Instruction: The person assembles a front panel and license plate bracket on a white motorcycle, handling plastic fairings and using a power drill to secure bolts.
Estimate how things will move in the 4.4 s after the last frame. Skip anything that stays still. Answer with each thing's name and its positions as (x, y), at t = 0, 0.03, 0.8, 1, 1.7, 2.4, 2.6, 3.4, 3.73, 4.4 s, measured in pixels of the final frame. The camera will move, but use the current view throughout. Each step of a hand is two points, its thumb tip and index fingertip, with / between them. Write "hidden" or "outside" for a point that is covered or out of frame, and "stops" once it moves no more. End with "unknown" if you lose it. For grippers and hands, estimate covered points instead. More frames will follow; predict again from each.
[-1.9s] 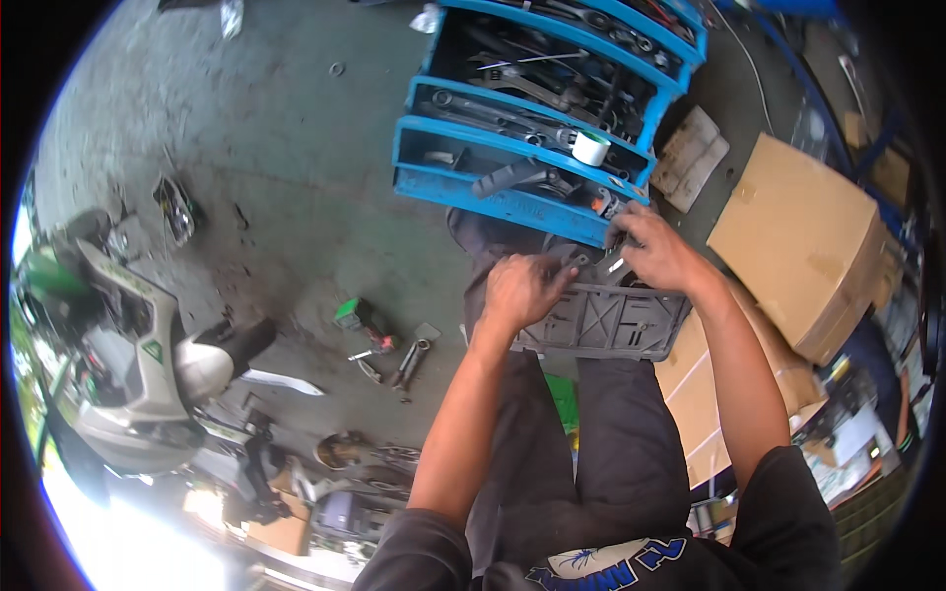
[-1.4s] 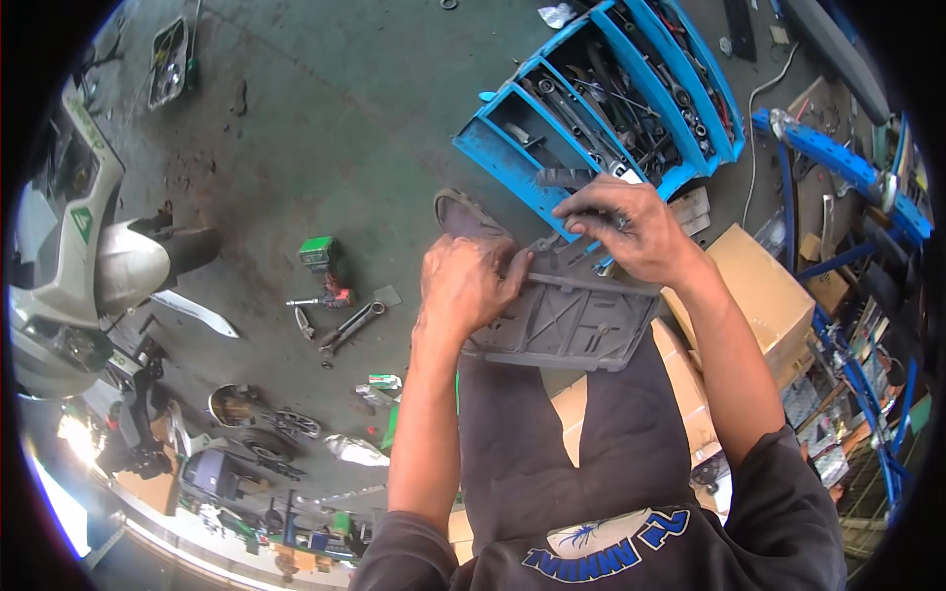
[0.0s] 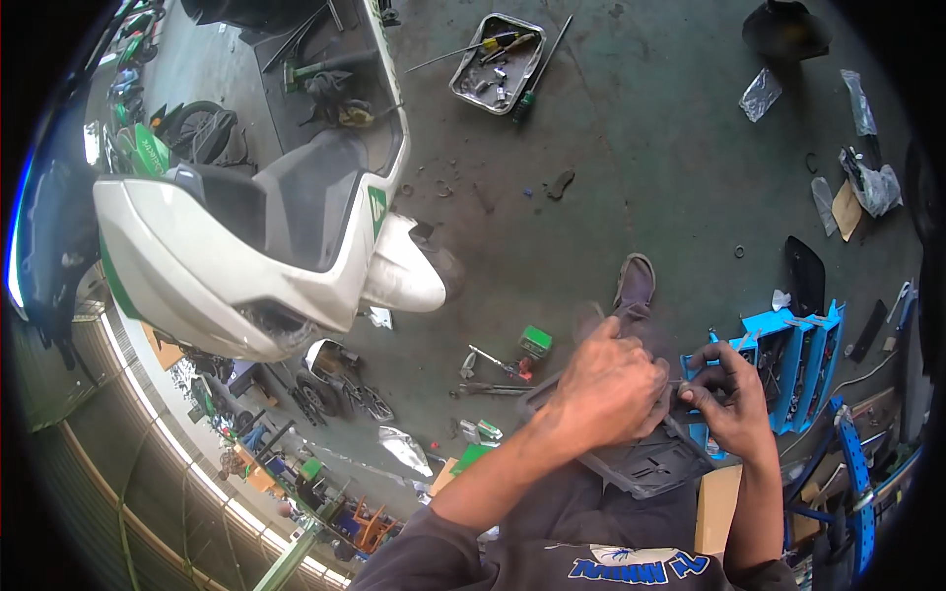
black plastic license plate bracket: (639, 451) (638, 447) (533, 193) (547, 183) (500, 245) outside (435, 553) (502, 315) (546, 194) (546, 169)
left hand: (657, 395)/(644, 380) (654, 391)/(641, 375) (506, 104)/(497, 101) (514, 97)/(505, 93) (482, 133)/(484, 121) (359, 544)/(356, 536) (365, 456)/(362, 451) (471, 253)/(460, 253) (520, 210)/(512, 203) (521, 189)/(515, 191)
right hand: (685, 391)/(690, 372) (684, 388)/(688, 366) (612, 177)/(607, 161) (625, 158)/(628, 149) (593, 244)/(588, 211) outside/(381, 585) (397, 513)/(371, 492) (516, 81)/(522, 84) (531, 68)/(525, 56) (514, 60)/(517, 64)

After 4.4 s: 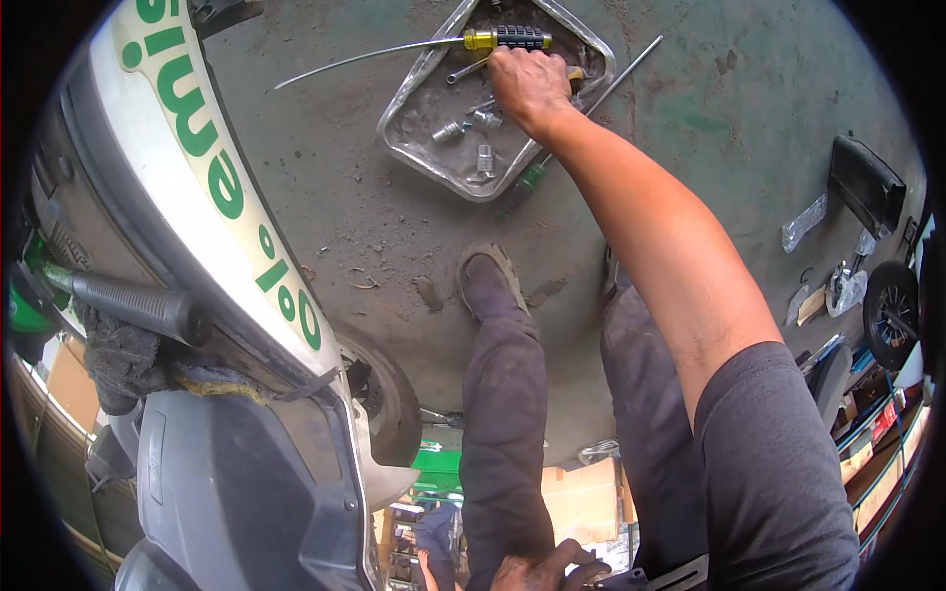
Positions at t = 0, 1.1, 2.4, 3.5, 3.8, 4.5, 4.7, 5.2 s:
black plastic license plate bracket: (636, 582) outside outside outside outside outside outside outside
left hand: (596, 566)/(585, 560) outside outside outside outside outside outside outside
right hand: (506, 71)/(505, 73) outside outside outside outside outside outside outside

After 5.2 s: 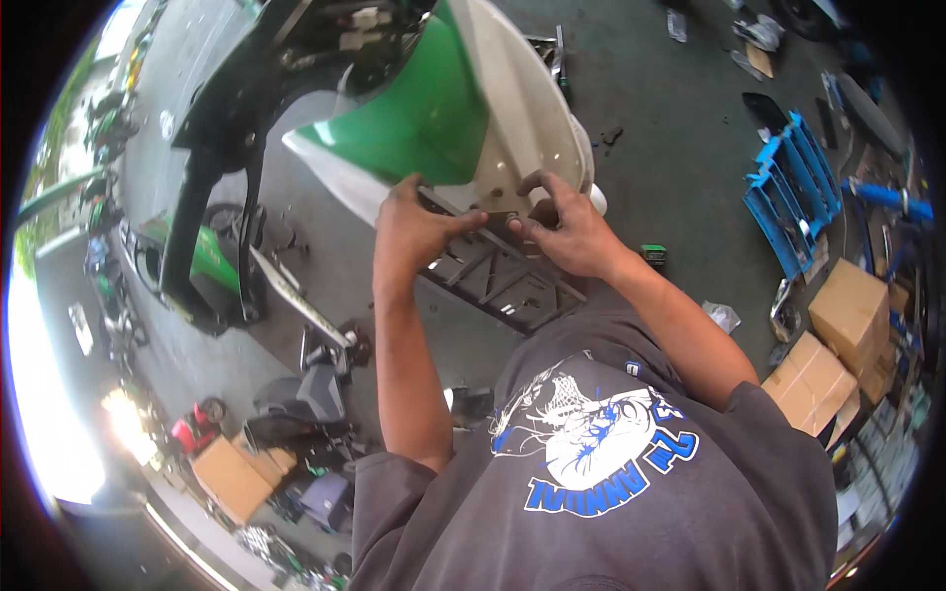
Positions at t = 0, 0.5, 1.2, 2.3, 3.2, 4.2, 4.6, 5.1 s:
black plastic license plate bracket: (500, 276) (526, 320) (510, 258) (525, 292) (586, 296) (589, 301) (572, 303) (551, 306)
left hand: (476, 215)/(422, 186) (500, 280)/(444, 255) (489, 235)/(450, 242) (509, 268)/(463, 269) (542, 237)/(525, 241) (560, 247)/(521, 244) (531, 252)/(504, 247) (525, 246)/(496, 235)
right hand: (517, 218)/(524, 201) (530, 267)/(527, 255) (537, 221)/(535, 205) (552, 274)/(545, 260) (586, 267)/(568, 250) (593, 268)/(573, 257) (569, 267)/(551, 248) (580, 277)/(577, 265)

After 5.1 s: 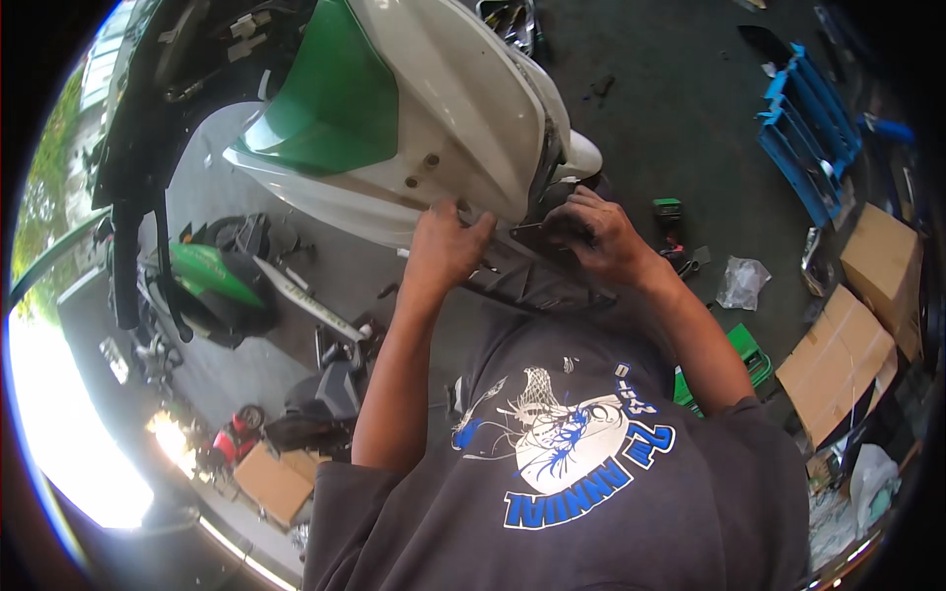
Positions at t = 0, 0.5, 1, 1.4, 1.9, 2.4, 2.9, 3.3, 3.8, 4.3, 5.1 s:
black plastic license plate bracket: (529, 278) (528, 284) (539, 275) (553, 276) (558, 289) (571, 273) (580, 236) (574, 248) (538, 277) (436, 322) (482, 330)
left hand: (489, 213)/(460, 205) (541, 206)/(511, 189) (575, 209)/(545, 187) (598, 208)/(575, 184) (607, 225)/(593, 201) (622, 215)/(601, 185) (632, 199)/(621, 180) (622, 201)/(600, 159) (614, 147)/(572, 103) (462, 220)/(440, 193) (524, 256)/(516, 228)
right hand: (559, 240)/(553, 226) (586, 261)/(597, 253) (638, 260)/(654, 255) (626, 267)/(631, 257) (618, 269)/(614, 254) (609, 267)/(616, 243) (624, 233)/(625, 212) (613, 222)/(619, 201) (608, 206)/(606, 176) (463, 261)/(461, 225) (547, 287)/(551, 246)

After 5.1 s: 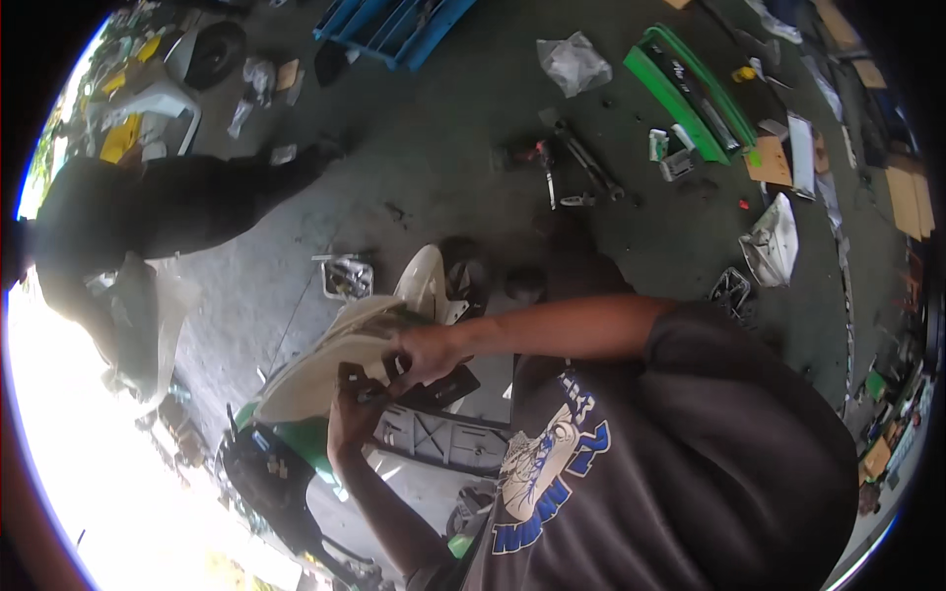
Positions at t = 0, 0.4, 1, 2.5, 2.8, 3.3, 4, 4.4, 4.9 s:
black plastic license plate bracket: (436, 433) (437, 436) (445, 456) (501, 368) (509, 346) (493, 371) (464, 412) (494, 448) (490, 461)
red and black cordless impact driver with socket extension: (528, 154) (528, 154) (528, 154) (528, 154) (528, 154) (536, 148) (518, 216) (479, 298) (462, 300)
left hand: (395, 397)/(384, 394) (390, 392)/(376, 400) (355, 424)/(330, 429) (482, 349)/(473, 349) (493, 353)/(480, 349) (486, 366)/(465, 350) (447, 415)/(439, 421) (446, 440)/(447, 450) (438, 466)/(437, 468)
right hand: (398, 398)/(393, 379) (405, 379)/(386, 377) (380, 409)/(362, 419) (600, 215)/(600, 202) (583, 191)/(571, 180) (565, 161)/(553, 168) (565, 219)/(532, 210) (471, 290)/(450, 282) (510, 314)/(446, 313)

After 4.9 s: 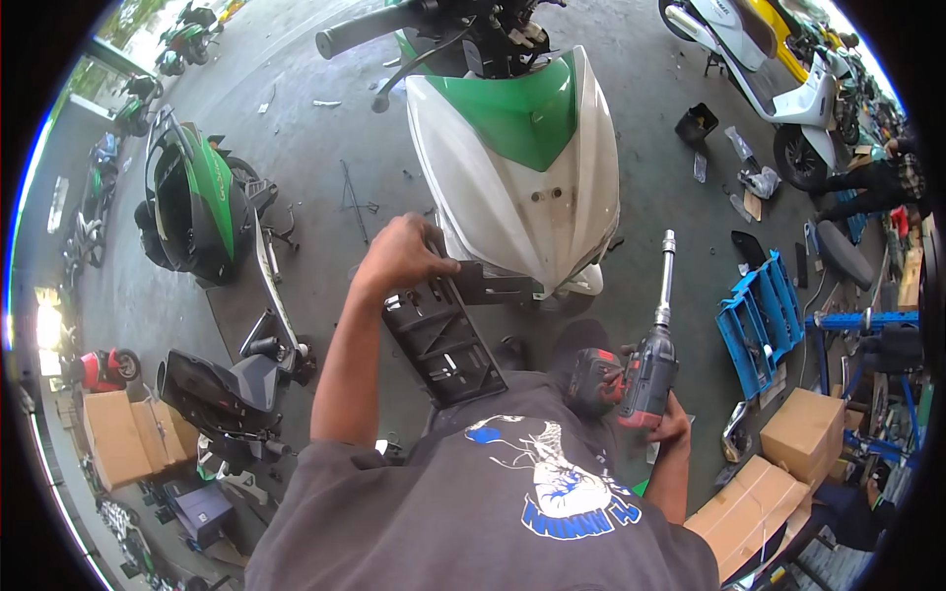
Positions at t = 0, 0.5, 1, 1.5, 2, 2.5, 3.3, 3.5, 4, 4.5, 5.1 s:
black plastic license plate bracket: (440, 337) (508, 273) (544, 259) (535, 280) (523, 281) (517, 267) (533, 251) (538, 252) (537, 248) stops
red and black cordless impact driver with socket extension: (639, 378) (680, 360) (672, 326) (680, 287) (640, 225) (648, 310) (631, 325) (636, 315) (632, 285) (627, 275) (636, 267)
left hand: (449, 268)/(438, 260) (521, 226)/(504, 222) (548, 224)/(526, 224) (545, 233)/(538, 228) (526, 223)/(520, 225) (523, 222)/(504, 221) (541, 227)/(524, 224) (543, 227)/(526, 226) (537, 230)/(526, 231) stops
right hand: (645, 435)/(632, 359) (640, 371)/(651, 341) (639, 359)/(653, 294) (639, 276)/(639, 243) (590, 243)/(585, 198) (633, 318)/(647, 260) (615, 362)/(639, 320) (618, 354)/(644, 310) (615, 336)/(639, 291) (610, 343)/(628, 300) (621, 329)/(638, 289)

